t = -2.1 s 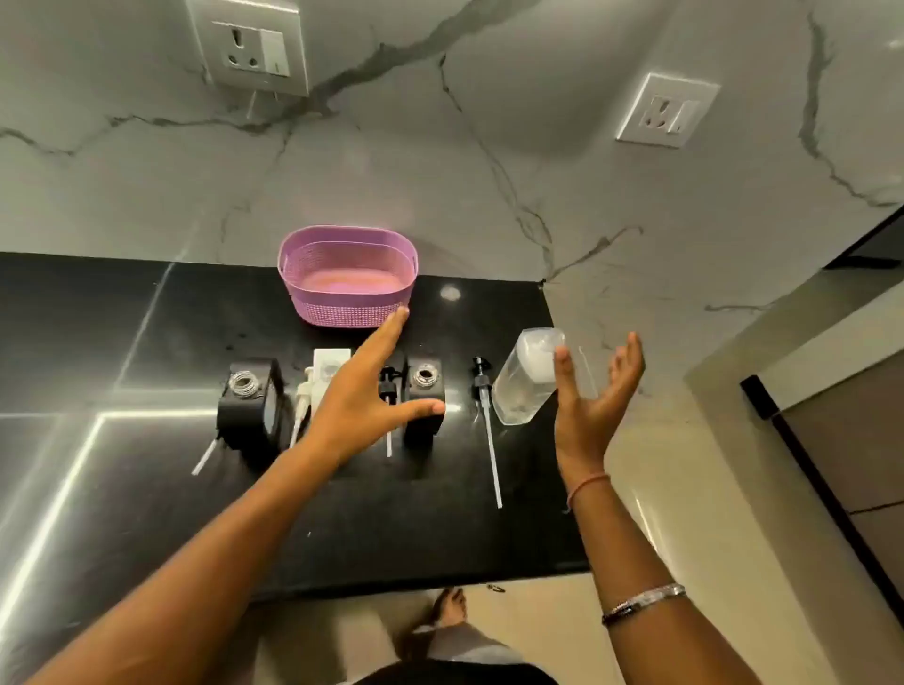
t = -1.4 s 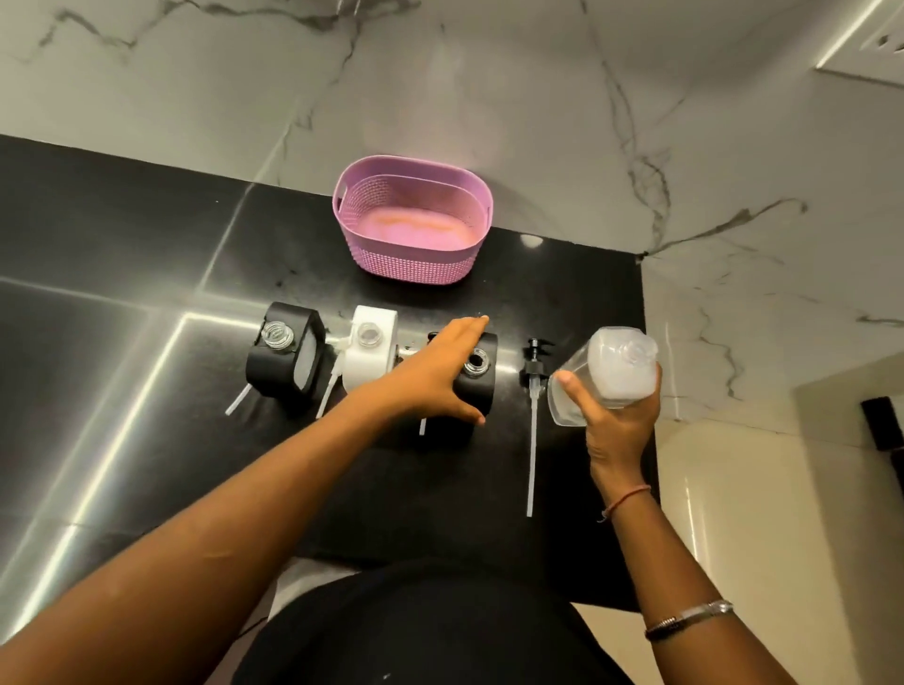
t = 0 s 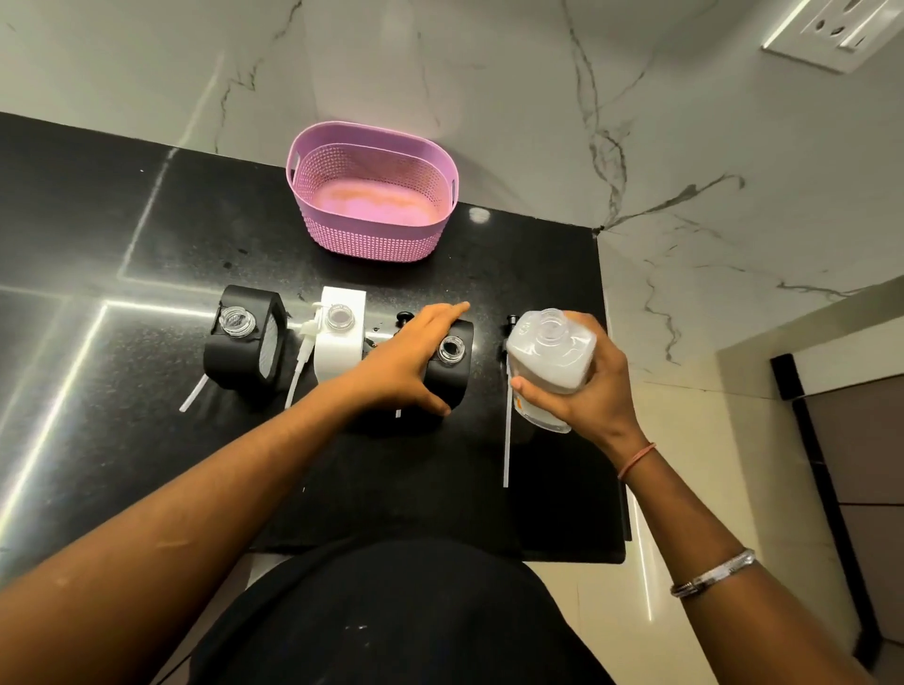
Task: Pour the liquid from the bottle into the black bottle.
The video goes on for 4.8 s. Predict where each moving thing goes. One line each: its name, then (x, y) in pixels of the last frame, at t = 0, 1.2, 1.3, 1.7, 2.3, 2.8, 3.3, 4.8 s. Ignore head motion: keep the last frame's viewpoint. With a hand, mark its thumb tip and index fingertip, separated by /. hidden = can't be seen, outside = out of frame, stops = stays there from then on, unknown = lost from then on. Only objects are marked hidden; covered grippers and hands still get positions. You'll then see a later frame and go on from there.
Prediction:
clear plastic bottle: (548, 364) (510, 358) stops
left hand: (449, 414)/(463, 302) (445, 413)/(458, 321) stops
right hand: (515, 379)/(551, 317) (496, 395)/(506, 325) (494, 395)/(503, 322) (492, 399)/(494, 334) (494, 396)/(494, 331) stops

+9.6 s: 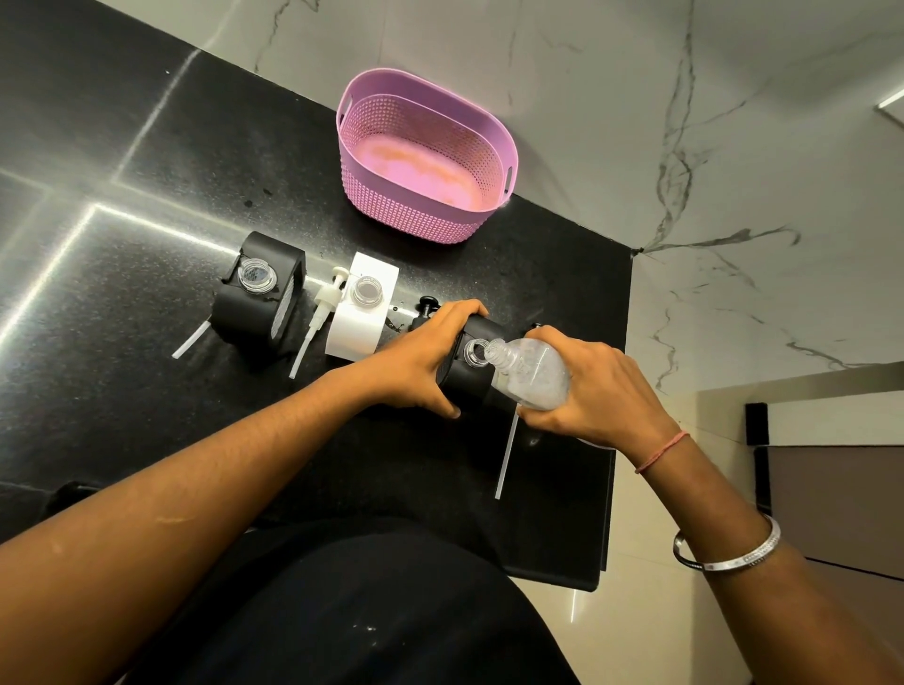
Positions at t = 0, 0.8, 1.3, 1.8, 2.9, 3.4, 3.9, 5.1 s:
clear plastic bottle: (535, 376) (536, 375) (535, 375) (537, 375) (562, 377) (559, 379) (552, 374) (535, 375)
right hand: (517, 415)/(527, 342) (520, 416)/(528, 343) (520, 414)/(529, 341) (519, 414)/(529, 339) (525, 401)/(563, 329) (526, 412)/(551, 338) (523, 411)/(545, 340) (520, 418)/(530, 348)

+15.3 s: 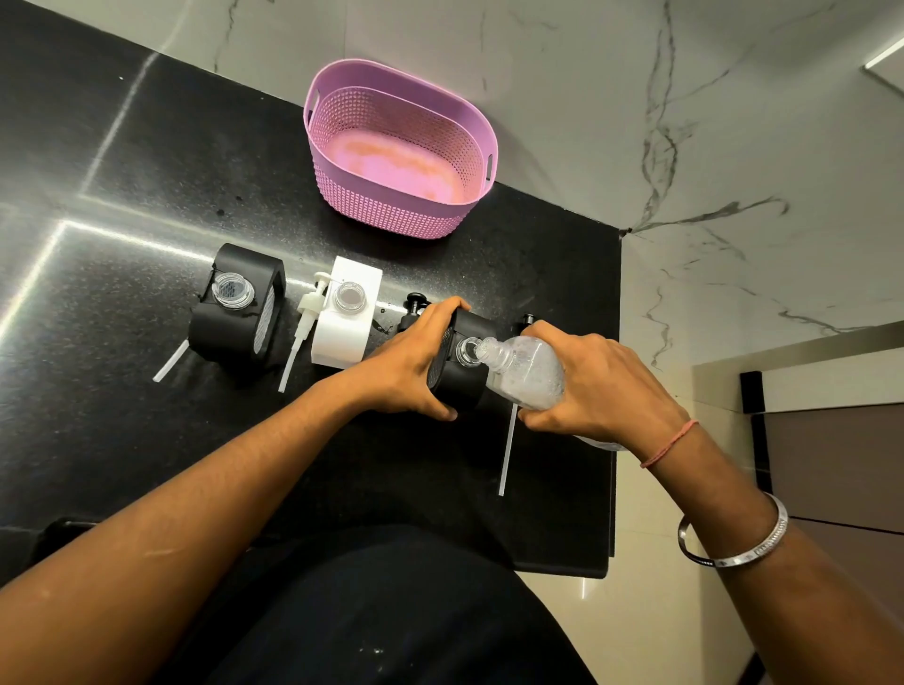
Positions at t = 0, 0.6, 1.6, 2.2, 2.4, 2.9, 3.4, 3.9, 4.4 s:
left hand: (455, 417)/(473, 311) (455, 418)/(472, 312) (454, 417)/(472, 312) (455, 419)/(473, 312) (455, 418)/(473, 313) (470, 421)/(453, 286) (484, 417)/(474, 302) stops

